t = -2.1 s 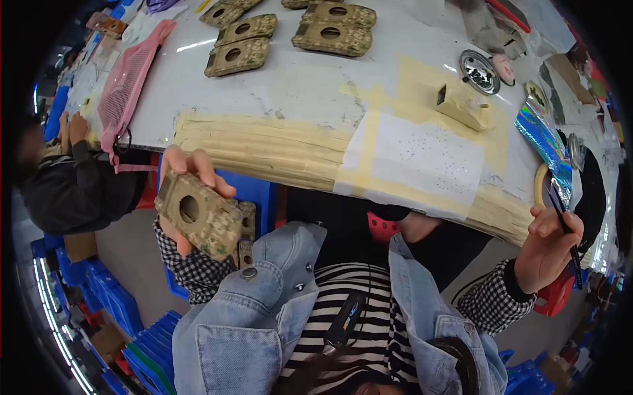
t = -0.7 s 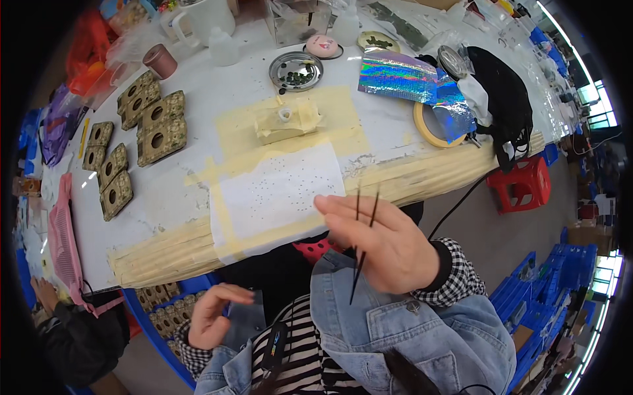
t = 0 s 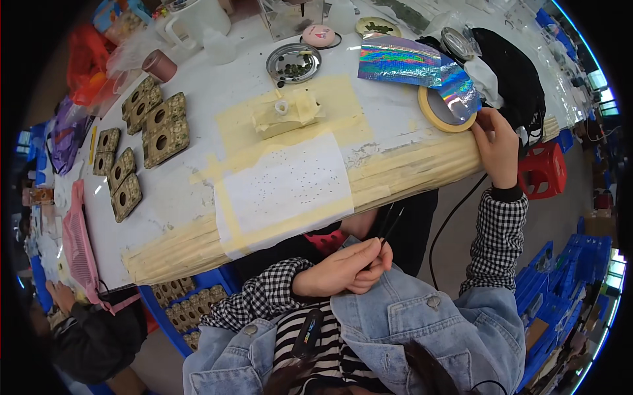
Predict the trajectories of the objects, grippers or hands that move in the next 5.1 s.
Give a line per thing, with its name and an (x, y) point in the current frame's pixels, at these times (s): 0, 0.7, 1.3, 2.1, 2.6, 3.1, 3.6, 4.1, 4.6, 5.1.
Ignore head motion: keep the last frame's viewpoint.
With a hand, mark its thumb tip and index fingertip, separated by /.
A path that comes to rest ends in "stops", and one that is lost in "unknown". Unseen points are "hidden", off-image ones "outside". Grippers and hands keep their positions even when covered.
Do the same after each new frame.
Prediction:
black tweezers: (384, 235) (373, 224) (368, 228) (368, 230) (367, 229) stops
silver utility knife: hidden (545, 146) (431, 181) (410, 194) (417, 190) (424, 186) (416, 193) stops
left hand: (378, 241)/(385, 269) (367, 222)/(373, 255) (360, 224)/(365, 256) (360, 227)/(365, 256) unknown
right hand: (478, 121)/(481, 112) (545, 167)/(538, 161) (445, 187)/(440, 175) (432, 209)/(405, 187) unknown

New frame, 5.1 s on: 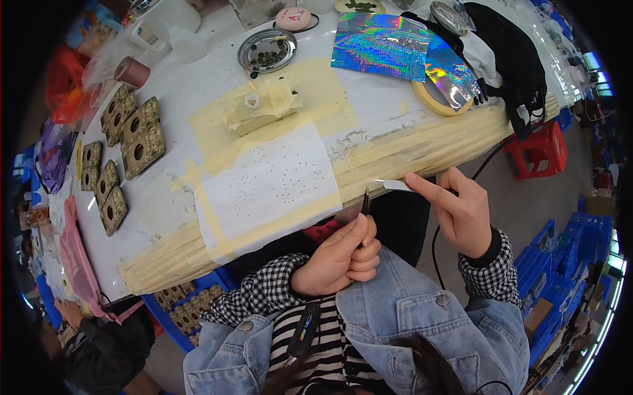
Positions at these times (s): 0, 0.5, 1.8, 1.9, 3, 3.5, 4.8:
camouflage model tank hull: (113, 211) (113, 211) (113, 211) (113, 211) (178, 255) (221, 268) (257, 212)
black tweezers: (363, 219) (360, 224) (338, 231) (425, 203) (423, 203) (323, 261) (302, 209)
silver utility knife: (414, 189) (407, 188) (349, 137) stops
small wooden glue pick: hidden hidden hidden hidden (231, 112) (231, 112) (249, 220)
left hand: (358, 213)/(364, 246) (354, 207)/(365, 242) (299, 301)/(297, 213) (224, 284)/(207, 236) (192, 292)/(154, 220) (229, 315)/(206, 210) (208, 213)/(249, 170)
right hand: (436, 199)/(410, 175) (431, 198)/(402, 176) (367, 322)/(345, 234) (433, 305)/(425, 170) (365, 248)/(387, 197) (276, 311)/(293, 275) (253, 221)/(246, 201)

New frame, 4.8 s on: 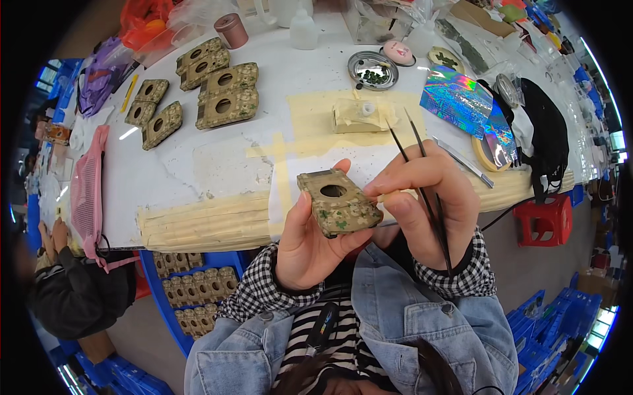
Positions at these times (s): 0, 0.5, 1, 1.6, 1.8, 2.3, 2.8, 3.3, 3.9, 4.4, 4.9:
camouflage model tank hull: (338, 201) (335, 201) (334, 200) (302, 203) (271, 200) (268, 186) (278, 183) stops
black tweezers: (429, 199) (421, 201) (419, 200) (422, 128) (412, 129) (425, 184) (418, 171) stops
small wooden glue pick: (377, 198) (373, 193) (370, 191) (382, 98) (375, 109) stops
left hand: (295, 187)/(341, 163) (300, 190)/(334, 162) (299, 188)/(333, 161) (248, 200)/(303, 156) (214, 205)/(271, 151) (216, 194)/(264, 145) (223, 195)/(274, 146) (229, 196)/(273, 145) (230, 196)/(272, 146) unknown
right hand: (381, 200)/(384, 182) (376, 192)/(379, 184) (374, 191)/(377, 183) (395, 97)/(403, 92) (383, 106)/(393, 93) (397, 184)/(397, 165) (388, 170)/(385, 165) stops

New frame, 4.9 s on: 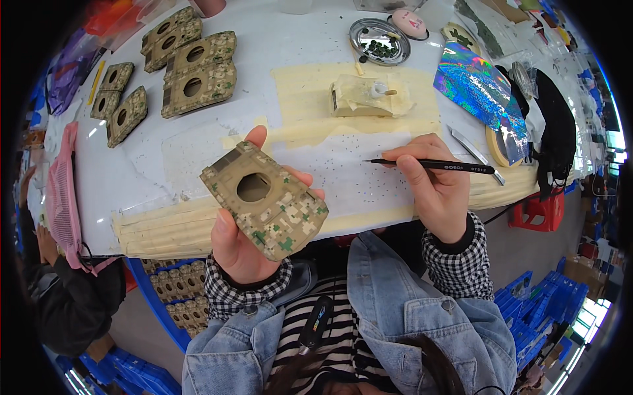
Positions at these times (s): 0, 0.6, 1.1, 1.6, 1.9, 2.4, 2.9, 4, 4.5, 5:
camouflage model tank hull: (264, 198) (264, 198) (264, 198) (264, 198) (264, 198) (265, 199) (265, 200) (303, 260) (317, 209) (321, 206)
black tweezers: (431, 165) (431, 163) (430, 164) (430, 164) (430, 166) (430, 164) (430, 165) (455, 163) (471, 225) (460, 222)

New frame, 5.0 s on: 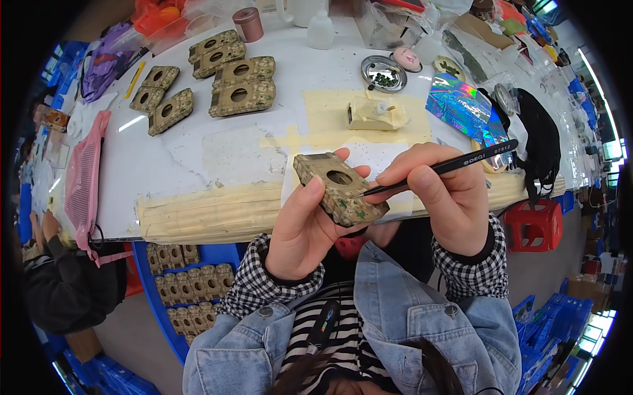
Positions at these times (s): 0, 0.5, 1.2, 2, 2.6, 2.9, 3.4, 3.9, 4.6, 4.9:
camouflage model tank hull: (340, 189) (339, 187) (339, 187) (339, 187) (330, 218) (333, 250) (340, 246) (339, 243) (346, 246) (346, 247)
black tweezers: (439, 170) (438, 175) (439, 180) (439, 185) (450, 155) (448, 149) (445, 149) (445, 150) (450, 167) (449, 165)
left hand: (306, 171)/(345, 154) (306, 171)/(344, 155) (306, 172)/(343, 154) (307, 173)/(342, 155) (298, 218)/(342, 151) (295, 276)/(358, 166) (304, 275)/(363, 170) (310, 268)/(361, 170) (331, 281)/(363, 162) (332, 283)/(364, 164)
right hand: (413, 174)/(389, 175) (402, 180)/(385, 179) unknown

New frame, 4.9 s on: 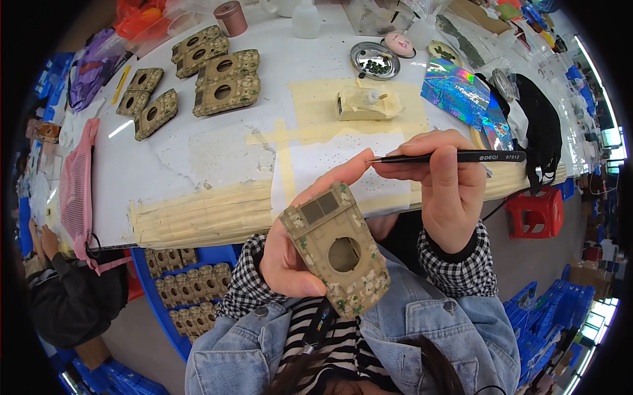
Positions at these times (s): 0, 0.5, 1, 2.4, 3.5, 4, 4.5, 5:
camouflage model tank hull: (337, 250) (337, 249) (336, 247) (337, 247) (334, 240) (334, 237) (332, 194) (330, 190)
black tweezers: (448, 158) (447, 156) (451, 159) (448, 156) (445, 153) (447, 155) (448, 204) (447, 203)
left hand: (323, 290)/(356, 158) (320, 290)/(355, 159) (319, 284)/(352, 157) (322, 284)/(353, 157) (315, 281)/(350, 154) (315, 275)/(347, 152) (296, 190)/(328, 139) (299, 182)/(327, 142)
right hand: (448, 149)/(407, 148) (445, 147)/(406, 148) (449, 150)/(409, 148) (444, 149)/(404, 146) (441, 144)/(401, 146) (439, 146)/(406, 147) (415, 214)/(388, 202) (397, 212)/(380, 198)

